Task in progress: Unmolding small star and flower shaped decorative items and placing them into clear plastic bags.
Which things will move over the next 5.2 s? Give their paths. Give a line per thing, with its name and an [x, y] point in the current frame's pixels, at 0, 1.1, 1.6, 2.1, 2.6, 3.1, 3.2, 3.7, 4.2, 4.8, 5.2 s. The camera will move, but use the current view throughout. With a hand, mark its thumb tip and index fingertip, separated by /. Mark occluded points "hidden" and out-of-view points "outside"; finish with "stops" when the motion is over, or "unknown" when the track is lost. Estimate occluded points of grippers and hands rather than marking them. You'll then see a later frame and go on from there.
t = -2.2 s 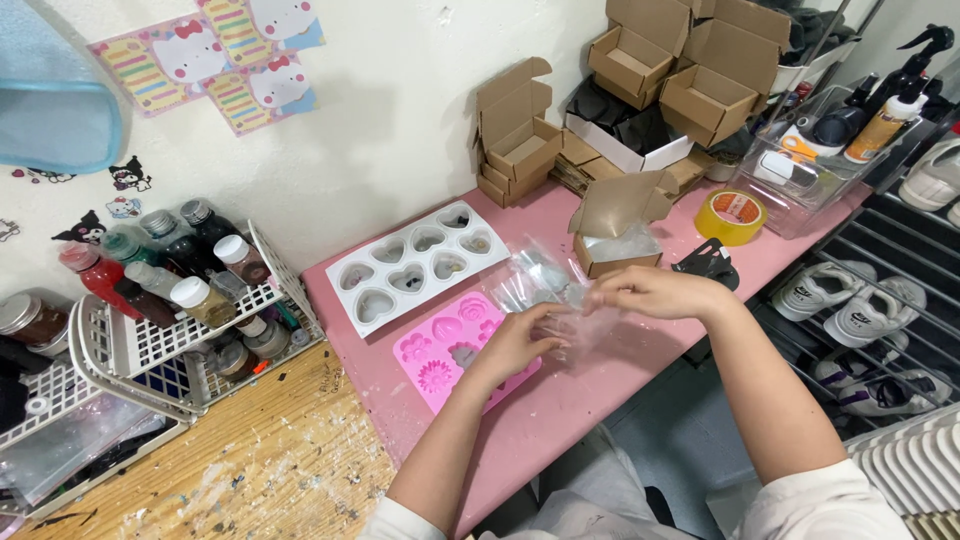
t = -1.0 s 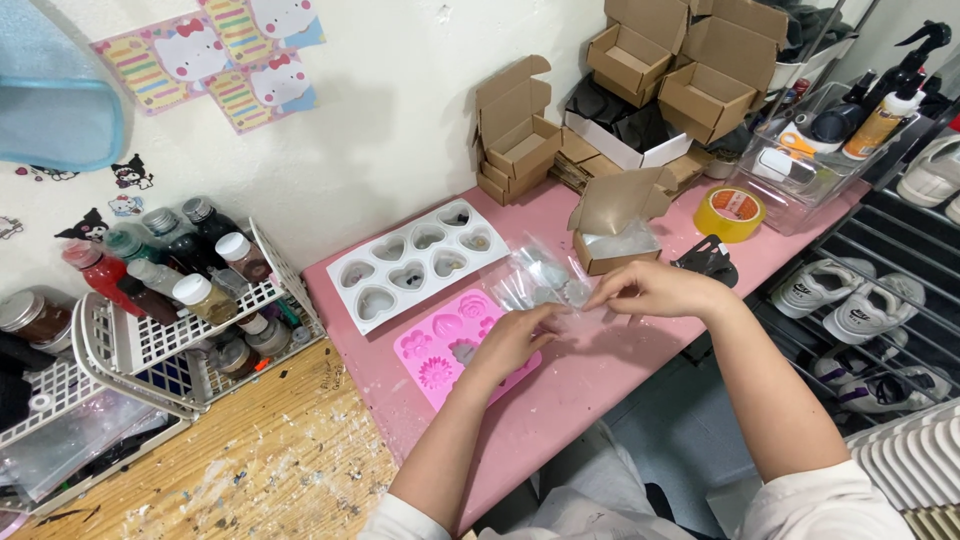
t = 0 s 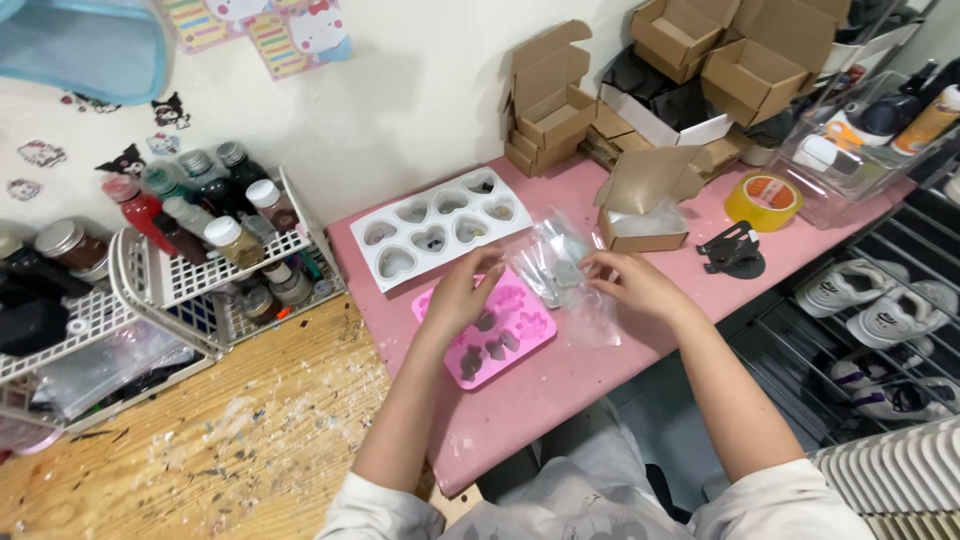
gray butterfly-shaped piece: [502, 345] [499, 342] [500, 340] [499, 338] [500, 341] [506, 356] [509, 389] [517, 406] [517, 406] [517, 406] [521, 381]
left hand: [501, 269]/[498, 253] [494, 366]/[491, 328] [503, 358]/[497, 321] [504, 356]/[492, 319] [506, 367]/[489, 314] [500, 368]/[488, 314] [503, 366]/[485, 310] [494, 348]/[490, 322] [494, 355]/[490, 330] [488, 354]/[489, 341] [497, 355]/[496, 345]
right hand: [590, 285]/[581, 269] [531, 342]/[527, 349] [525, 340]/[523, 347] [533, 338]/[525, 331] [534, 334]/[525, 329] [530, 331]/[524, 326] [530, 332]/[522, 324] [529, 332]/[527, 331] [518, 340]/[530, 330] [522, 439]/[520, 381] [525, 408]/[520, 358]

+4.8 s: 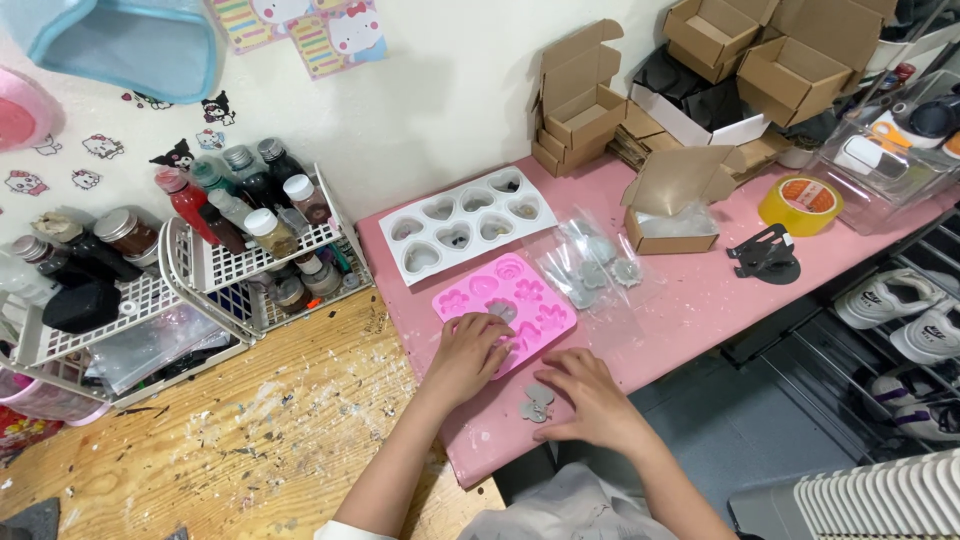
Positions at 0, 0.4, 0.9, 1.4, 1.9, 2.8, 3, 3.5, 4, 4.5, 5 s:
gray butterfly-shaped piece: [537, 402] [541, 377] [541, 318] [547, 308] [545, 314] [530, 324] [533, 329] stops
small clear plastic bag: [612, 321] [612, 321] hidden hidden hidden [614, 311] [609, 321] [604, 324] [607, 305] [585, 299] [584, 314]
left hand: [509, 348]/[510, 335] [517, 350]/[516, 340] [535, 325]/[538, 326] [540, 317]/[548, 317] [528, 313]/[531, 307] [531, 322]/[521, 300] [546, 314]/[539, 294] [574, 309]/[577, 290] [587, 292]/[581, 274] [575, 300]/[566, 283] [574, 305]/[568, 288]
right hand: [540, 435]/[540, 377] [544, 404]/[541, 353] [556, 342]/[564, 312] [550, 337]/[551, 320] [563, 325]/[557, 321] [604, 303]/[620, 289] [608, 323]/[619, 316] [605, 338]/[625, 312] [626, 325]/[633, 301] [598, 312]/[594, 290] [596, 311]/[585, 295]

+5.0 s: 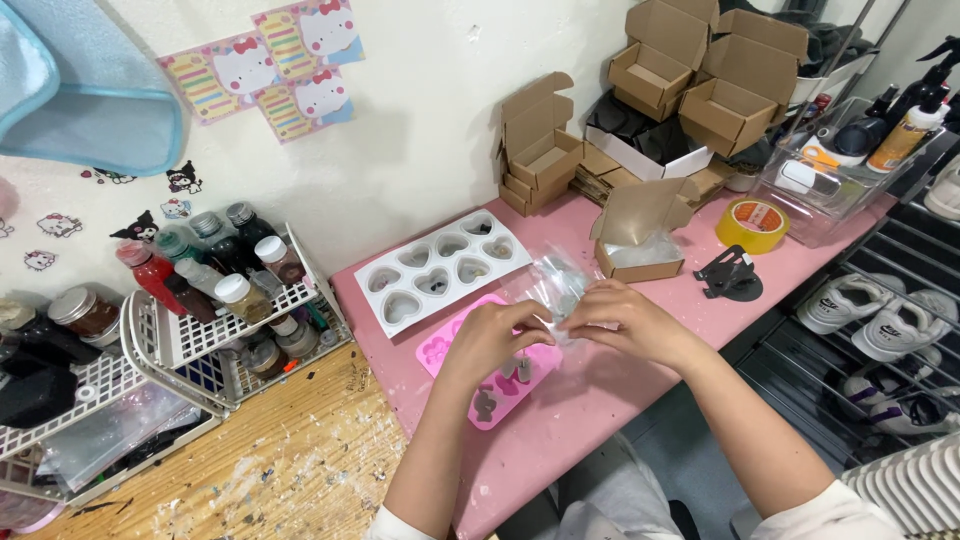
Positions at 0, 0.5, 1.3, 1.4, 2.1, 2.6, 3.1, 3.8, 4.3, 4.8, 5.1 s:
gray butterfly-shaped piece: [523, 369] [523, 369] hidden hidden hidden hidden [525, 367] [595, 299] [526, 325] [533, 328] [546, 338]
small clear plastic bag: [564, 348] [567, 382] [570, 379] [566, 380] [574, 364] [543, 342] [531, 335] [526, 323] [537, 332] [547, 334] [554, 338]
left hand: [554, 340]/[547, 324] [552, 343]/[549, 333] [568, 364]/[564, 350] [567, 362]/[565, 345] [558, 357]/[554, 344] [538, 341]/[532, 341] [510, 334]/[514, 320] [497, 327]/[501, 307] [519, 336]/[518, 316] [517, 332]/[518, 313] [537, 338]/[524, 314]
right hand: [576, 343]/[563, 329] [574, 348]/[570, 333] [581, 350]/[578, 351] [588, 347]/[576, 345] [578, 366]/[566, 357] [566, 352]/[549, 344] [541, 361]/[541, 342] [596, 305]/[598, 293] [544, 327]/[541, 313] [550, 351]/[540, 323] [563, 334]/[555, 322]

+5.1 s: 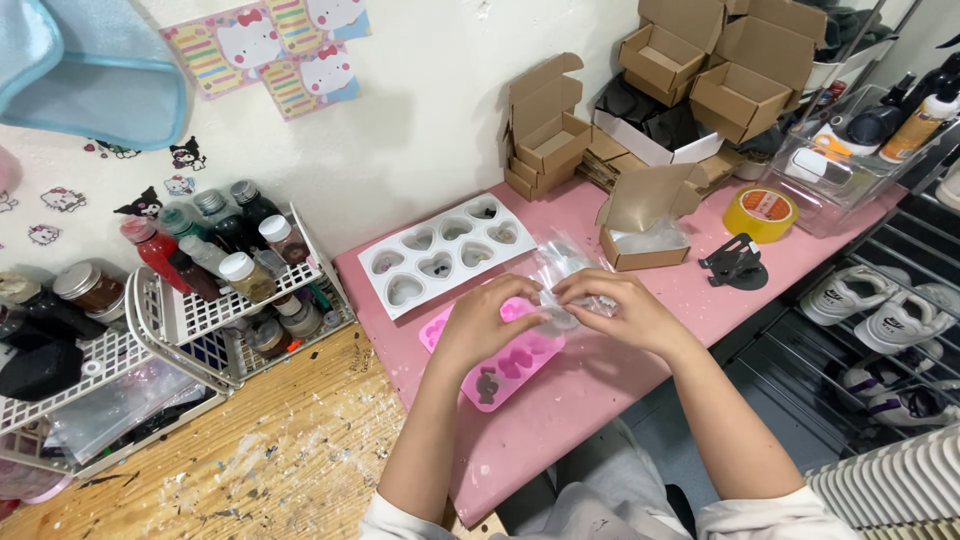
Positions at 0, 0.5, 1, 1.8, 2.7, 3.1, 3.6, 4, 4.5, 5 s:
gray butterfly-shaped piece: [555, 320] [562, 317] [587, 310] [599, 311] [599, 311] hidden hidden hidden hidden hidden
small clear plastic bag: [562, 320] [566, 323] [593, 303] [595, 300] [595, 300] hidden hidden hidden hidden hidden
small clear plastic bag: hidden hidden hidden hidden [660, 217] [596, 303] [582, 337] [577, 331] [582, 340] [605, 316]
left hand: [546, 320]/[532, 296] [547, 295]/[540, 291] [579, 348]/[569, 301] [594, 356]/[577, 310] [589, 332]/[573, 296] [584, 325]/[564, 276] [573, 324]/[574, 319] [566, 310]/[573, 314] [571, 318]/[569, 315] [572, 318]/[570, 311]
right hand: [571, 316]/[564, 304] [584, 306]/[581, 286] [631, 301]/[633, 280] [610, 296]/[622, 279] [688, 229]/[692, 225] [631, 305]/[635, 294] [600, 336]/[593, 331] [596, 335]/[594, 331] [600, 336]/[593, 328] [624, 330]/[636, 307]

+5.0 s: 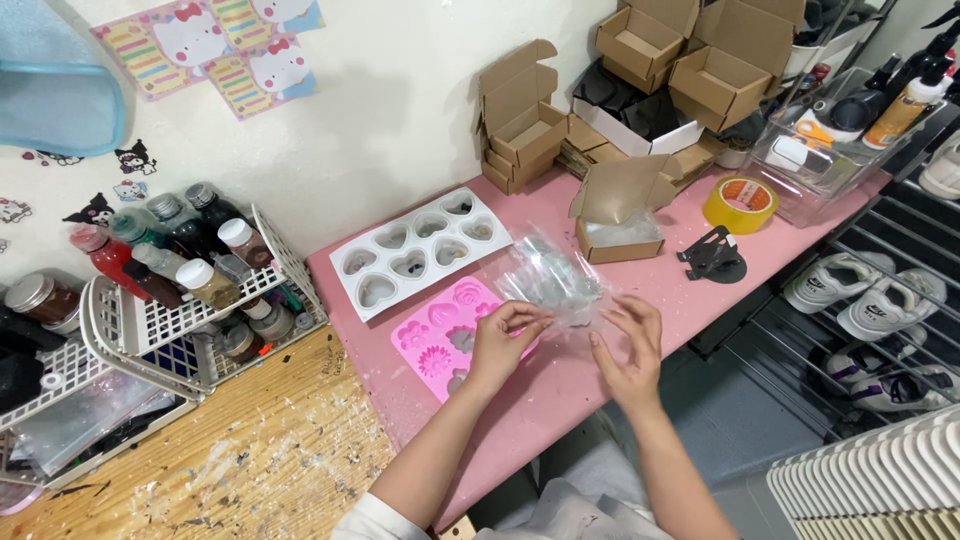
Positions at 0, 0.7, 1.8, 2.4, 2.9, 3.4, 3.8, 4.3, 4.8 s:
small clear plastic bag: [573, 321] [572, 326] [570, 321] [569, 328] [582, 342] stops
left hand: [541, 323]/[540, 315] [555, 347]/[556, 317] [552, 345]/[561, 330] [448, 320]/[437, 301] [447, 385]/[429, 397] [447, 383]/[438, 386] stops
right hand: [591, 336]/[602, 313] [585, 347]/[557, 323] [590, 323]/[580, 314] [569, 322]/[555, 294] [482, 386]/[469, 365] [472, 389]/[475, 375] [478, 387]/[483, 373] [500, 335]/[501, 330] [471, 391]/[466, 361]

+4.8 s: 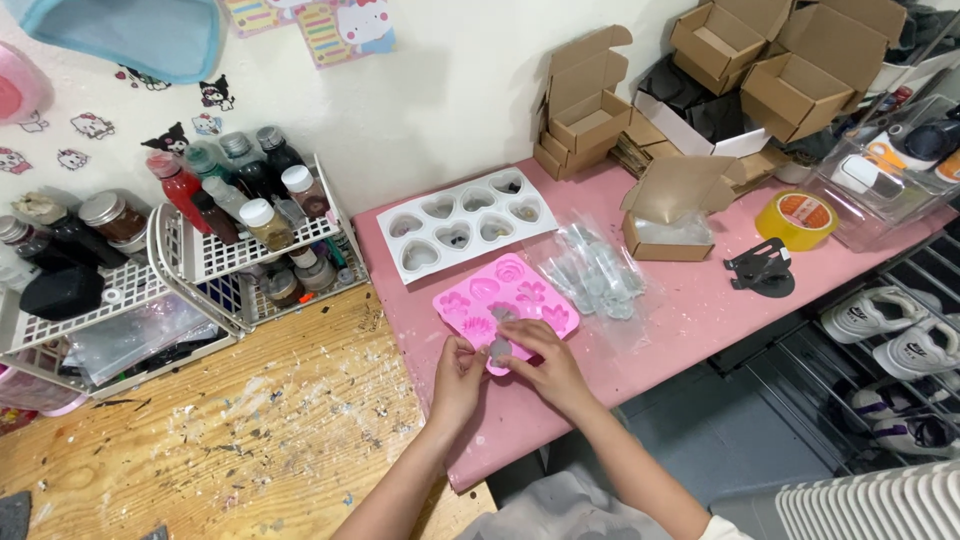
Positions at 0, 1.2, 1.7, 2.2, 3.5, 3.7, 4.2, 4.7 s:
gray flower-shaped piece: [499, 349] [509, 352] [536, 338] [541, 332] [631, 318] [619, 323] [631, 318] [616, 318]
small clear plastic bag: [624, 326] [624, 326] [624, 326] [624, 326] [606, 297] [604, 294] [605, 322] [594, 286]
left hand: [485, 348]/[478, 352] [481, 350]/[481, 353] [493, 343]/[484, 343] [483, 352]/[450, 355] [583, 279]/[576, 275] [578, 282]/[575, 279] [569, 296]/[580, 287] [561, 283]/[568, 275]
right hand: [504, 360]/[503, 331] [512, 369]/[510, 341] [532, 349]/[536, 330] [538, 344]/[540, 324] [639, 328]/[648, 315] [624, 335]/[632, 319] [635, 328]/[642, 313] [620, 330]/[630, 314]

